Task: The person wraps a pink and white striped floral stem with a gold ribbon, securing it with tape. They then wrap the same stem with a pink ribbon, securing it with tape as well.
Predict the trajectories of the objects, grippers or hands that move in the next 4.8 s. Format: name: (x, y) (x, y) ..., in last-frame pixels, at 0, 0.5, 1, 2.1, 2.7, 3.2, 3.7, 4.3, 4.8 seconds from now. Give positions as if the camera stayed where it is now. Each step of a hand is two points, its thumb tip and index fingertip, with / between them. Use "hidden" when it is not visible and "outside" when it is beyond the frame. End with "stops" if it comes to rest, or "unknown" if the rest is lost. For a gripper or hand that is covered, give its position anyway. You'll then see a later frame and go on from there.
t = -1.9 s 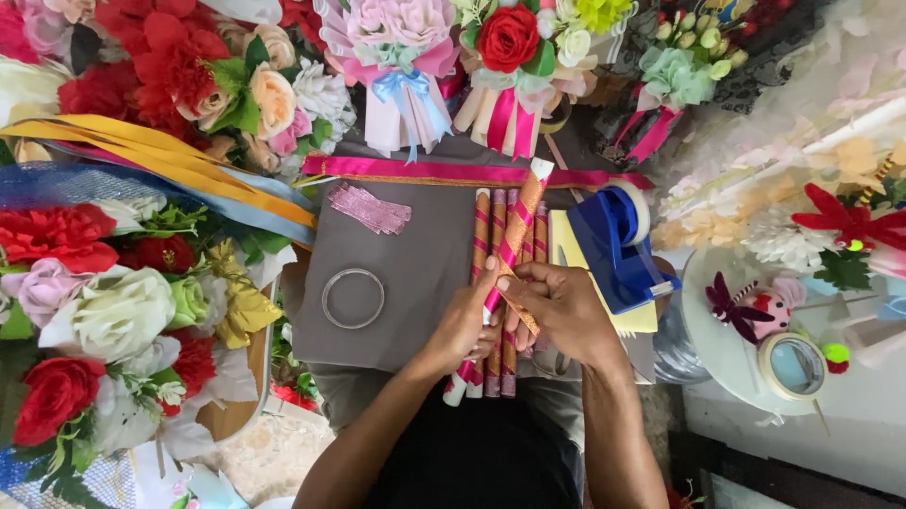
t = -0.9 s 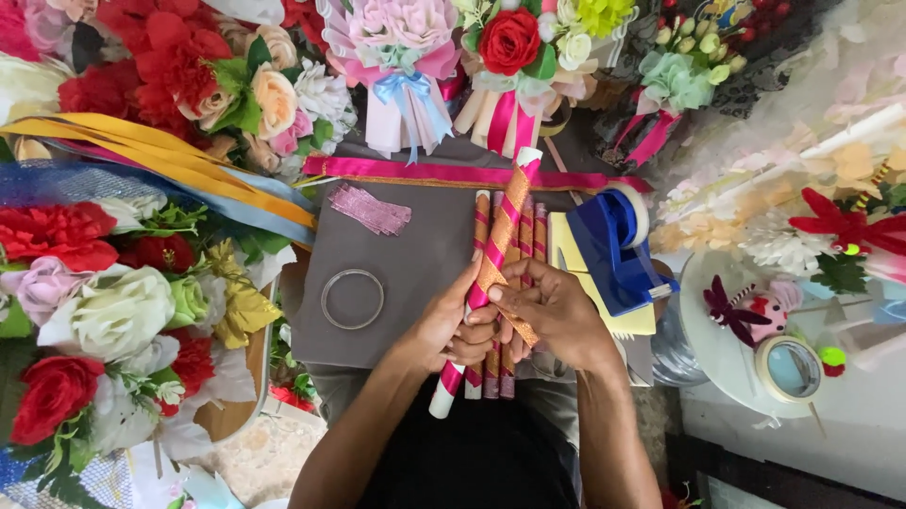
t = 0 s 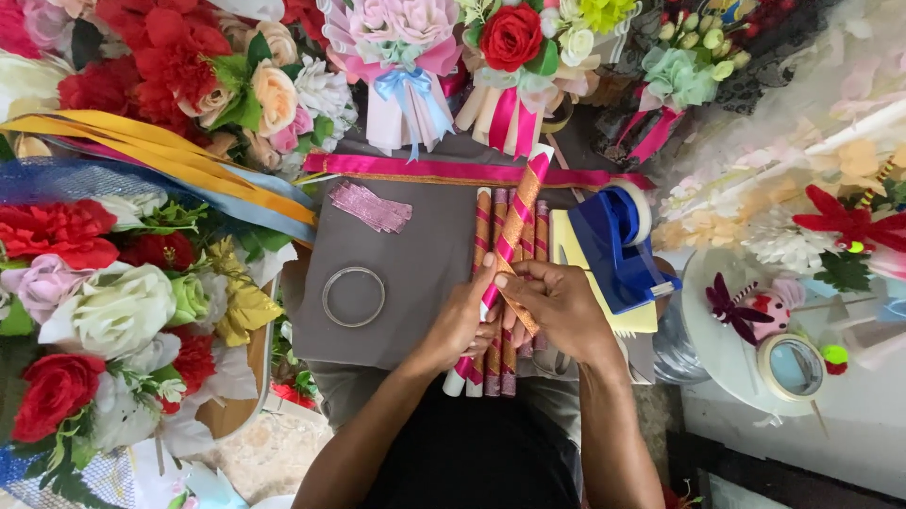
pink and gold striped stem: (500, 269) (489, 265) (493, 272) (491, 258) (499, 263) (504, 254) (495, 252) (507, 257) (513, 250)
left hand: (492, 254)/(493, 322) (476, 243)/(477, 309) (478, 257)/(473, 317) (473, 245)/(475, 310) (481, 251)/(484, 317) (489, 252)/(495, 319) (476, 245)/(479, 312) (488, 251)/(487, 319) (495, 255)/(501, 323)

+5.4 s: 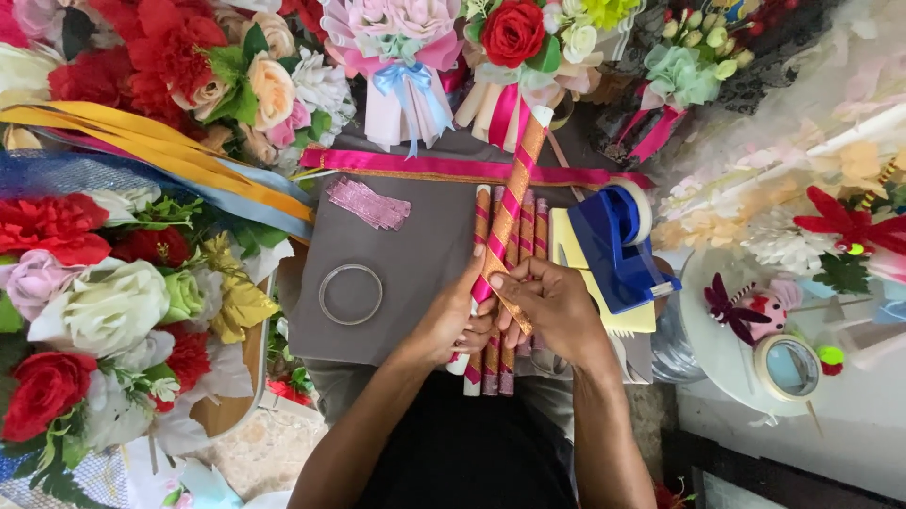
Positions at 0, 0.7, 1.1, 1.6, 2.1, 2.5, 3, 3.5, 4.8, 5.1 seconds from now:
pink and gold striped stem: (500, 240) (512, 241) (511, 241) (500, 236) (510, 244) (518, 232) (512, 230) (504, 224) (504, 215) (509, 217)
left hand: (476, 243)/(479, 310) (493, 247)/(500, 318) (486, 247)/(484, 319) (476, 241)/(473, 309) (485, 251)/(475, 315) (496, 255)/(503, 323) (485, 250)/(489, 315) (476, 246)/(475, 308) stops

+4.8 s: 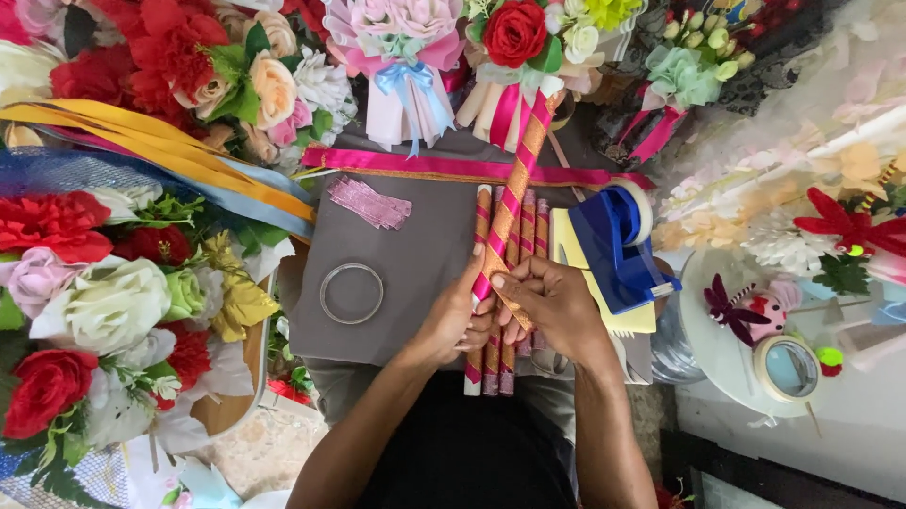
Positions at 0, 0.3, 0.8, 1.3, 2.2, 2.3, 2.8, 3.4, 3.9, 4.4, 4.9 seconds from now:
pink and gold striped stem: (505, 218) (511, 220) (518, 222) (521, 213) (521, 211) (522, 211) (525, 209) (509, 202) (523, 210) (525, 202) (506, 191)
gold glitter ribbon: (510, 297) (511, 300) (515, 304) (511, 300) (509, 308) stops
left hand: (479, 244)/(480, 310) (478, 248)/(474, 311) (486, 251)/(492, 321) (491, 253)/(494, 318) (479, 255)/(471, 316) (481, 254)/(477, 317) (491, 254)/(493, 322) (473, 246)/(471, 309) (483, 256)/(476, 320) (490, 255)/(499, 321) (470, 244)/(480, 304)

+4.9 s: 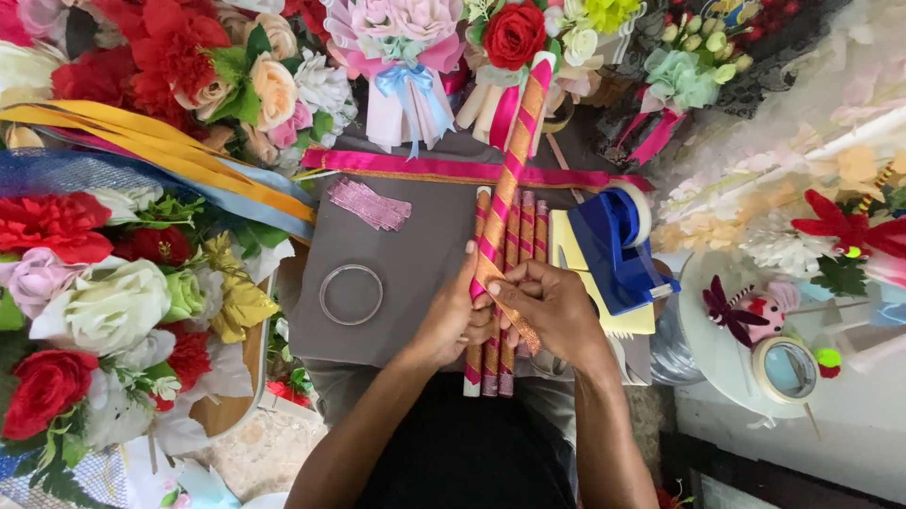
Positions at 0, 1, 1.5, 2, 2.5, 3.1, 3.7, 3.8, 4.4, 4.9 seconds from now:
pink and gold striped stem: (505, 191) (530, 199) (519, 192) (523, 198) (542, 185) (534, 185) (529, 191) (529, 196) (541, 193) (509, 203)
gold glitter ribbon: (511, 310) (517, 314) (515, 310) (511, 316) (519, 316) (513, 312) (509, 315) (509, 316) (526, 337) (526, 336)
left hand: (469, 244)/(479, 303) (491, 251)/(503, 318) (479, 251)/(490, 309) (474, 249)/(472, 312) (485, 259)/(498, 314) (486, 251)/(502, 313) (470, 256)/(485, 313) (471, 256)/(484, 313) (506, 296)/(506, 303) (506, 306)/(500, 304)
right hand: (498, 288)/(500, 283) (500, 289)/(499, 285) (505, 290)/(508, 286) (499, 296)/(501, 285) (497, 291)/(497, 288) (499, 287)/(501, 285) (491, 299)/(497, 288) (491, 301)/(490, 294) (510, 321)/(505, 314) (507, 320)/(503, 317)

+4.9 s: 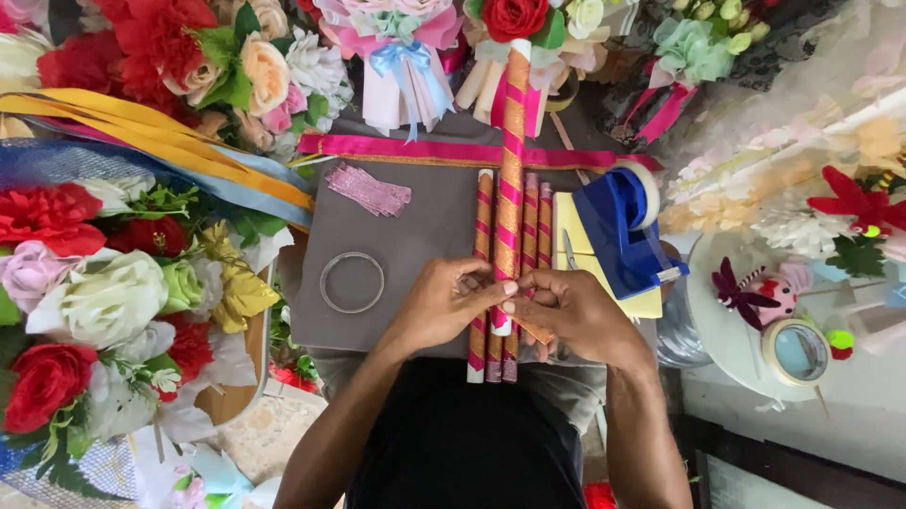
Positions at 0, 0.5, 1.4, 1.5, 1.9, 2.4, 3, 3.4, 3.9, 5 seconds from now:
pink and gold striped stem: (511, 187) (437, 158) (422, 189) (423, 202) (423, 226) (418, 239) (410, 251) (410, 255) (426, 250) (407, 263)
gold glitter ribbon: (529, 324) (522, 272) (518, 289) (520, 292) (523, 299) (530, 301) (529, 313) (531, 317) hidden hidden
left hand: (509, 294)/(502, 291) (492, 257)/(492, 259) (503, 280)/(508, 256) (505, 286)/(510, 256) (519, 297)/(511, 275) (513, 306)/(509, 283) (510, 317)/(511, 291) (516, 324)/(516, 295) (532, 309)/(524, 288) (530, 324)/(522, 299)
right hand: (510, 308)/(505, 305) (558, 288)/(528, 262) (529, 272)/(516, 289) (532, 271)/(520, 295) (532, 281)/(524, 309) (541, 285)/(539, 299) (534, 294)/(532, 306) (536, 301)/(536, 311) (539, 298)/(537, 307) (541, 311)/(547, 315)

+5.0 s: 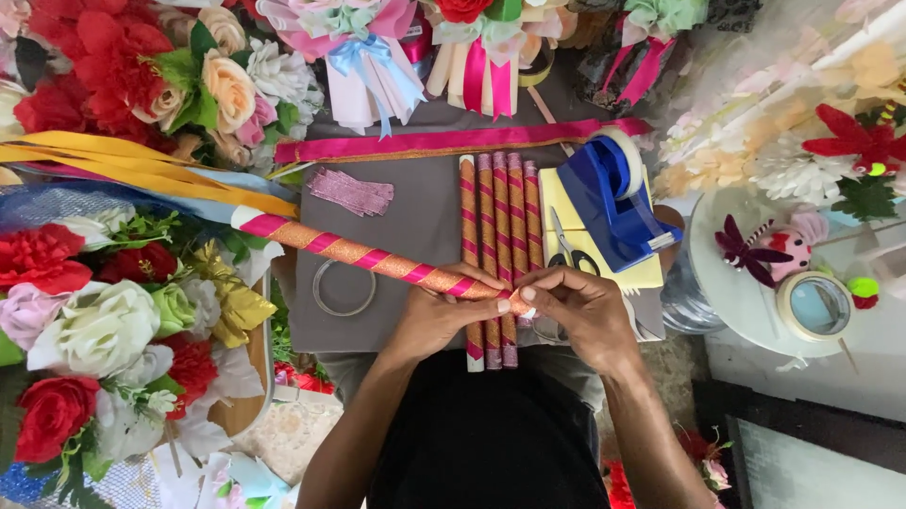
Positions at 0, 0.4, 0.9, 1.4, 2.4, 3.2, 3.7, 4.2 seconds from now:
small piece of clear tape: hidden hidden hidden hidden (631, 296) (538, 302) stops
right hand: (522, 294)/(530, 298) (521, 303)/(513, 305) (523, 309)/(521, 295) (539, 311)/(531, 294) (643, 295)/(640, 296) (548, 313)/(547, 313) (540, 314)/(543, 312) (536, 315)/(542, 314)

